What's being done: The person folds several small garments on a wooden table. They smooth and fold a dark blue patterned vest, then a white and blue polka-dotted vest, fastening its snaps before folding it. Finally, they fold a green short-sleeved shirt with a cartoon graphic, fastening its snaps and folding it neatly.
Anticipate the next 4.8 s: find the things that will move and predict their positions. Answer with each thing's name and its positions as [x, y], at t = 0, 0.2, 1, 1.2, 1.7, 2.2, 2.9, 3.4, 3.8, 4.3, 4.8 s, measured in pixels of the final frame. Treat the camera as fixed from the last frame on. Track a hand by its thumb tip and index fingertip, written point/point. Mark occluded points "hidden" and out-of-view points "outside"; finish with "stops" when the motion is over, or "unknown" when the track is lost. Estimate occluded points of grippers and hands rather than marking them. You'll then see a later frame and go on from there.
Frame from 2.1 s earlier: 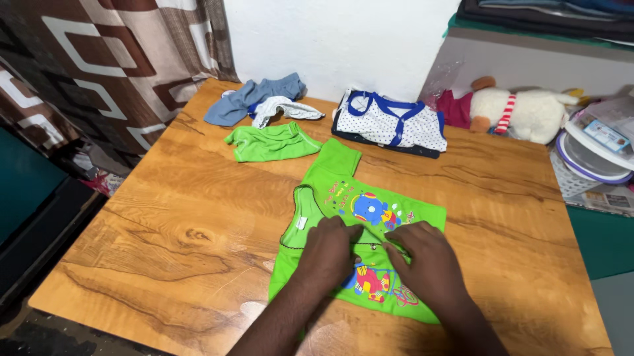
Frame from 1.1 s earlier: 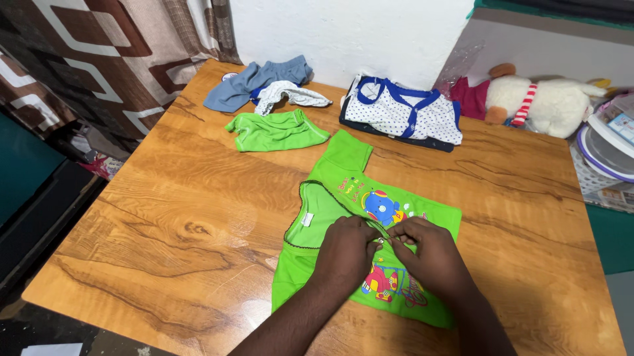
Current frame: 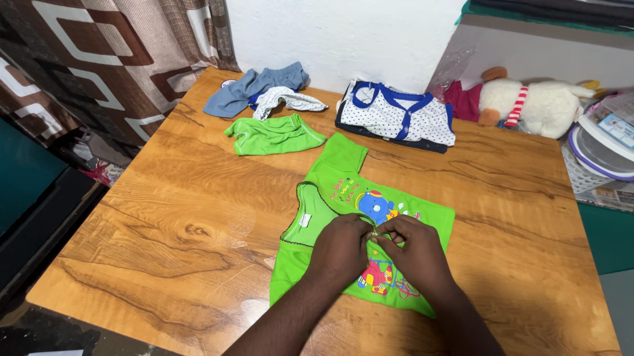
green short-sleeved shirt with cartoon graphic: [371, 235] [372, 235] [375, 237] [374, 235] [376, 242] [379, 244] [377, 245] [380, 245] [381, 246] [380, 245] [375, 246]
left hand: [365, 236]/[370, 233] [365, 238]/[373, 216] [374, 235]/[376, 230] [377, 236]/[374, 228] [342, 244]/[335, 234] [348, 252]/[345, 240] [349, 243]/[344, 237] [349, 243]/[346, 237] [353, 238]/[345, 235] [345, 236]/[345, 236] [344, 233]/[346, 212]
right hand: [375, 241]/[381, 234] [376, 240]/[382, 233] [388, 233]/[388, 227] [384, 232]/[385, 225] [382, 234]/[384, 226] [360, 239]/[361, 228] [363, 239]/[360, 232] [362, 238]/[364, 234] [364, 239]/[362, 234] [357, 247]/[361, 238] [354, 243]/[357, 233]

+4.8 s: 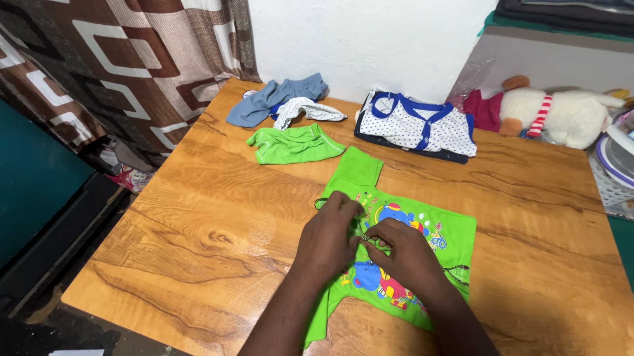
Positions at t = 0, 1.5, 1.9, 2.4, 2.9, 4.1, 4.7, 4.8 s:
green short-sleeved shirt with cartoon graphic: [387, 251] [388, 247] [393, 247] [429, 253] [332, 212] [434, 225] [430, 229] [429, 224]
left hand: [356, 237]/[359, 216] [325, 214]/[343, 202] [323, 199]/[334, 190] [325, 181]/[320, 164] [352, 117]/[344, 98] [358, 138]/[358, 122] [366, 277]/[374, 250] [367, 282]/[374, 248]
right hand: [366, 248]/[369, 237] [393, 229]/[384, 227] [307, 309]/[313, 290] [572, 299]/[545, 285] [509, 181]/[496, 184] [570, 194]/[577, 174] [480, 269]/[486, 261] [485, 264]/[487, 263]

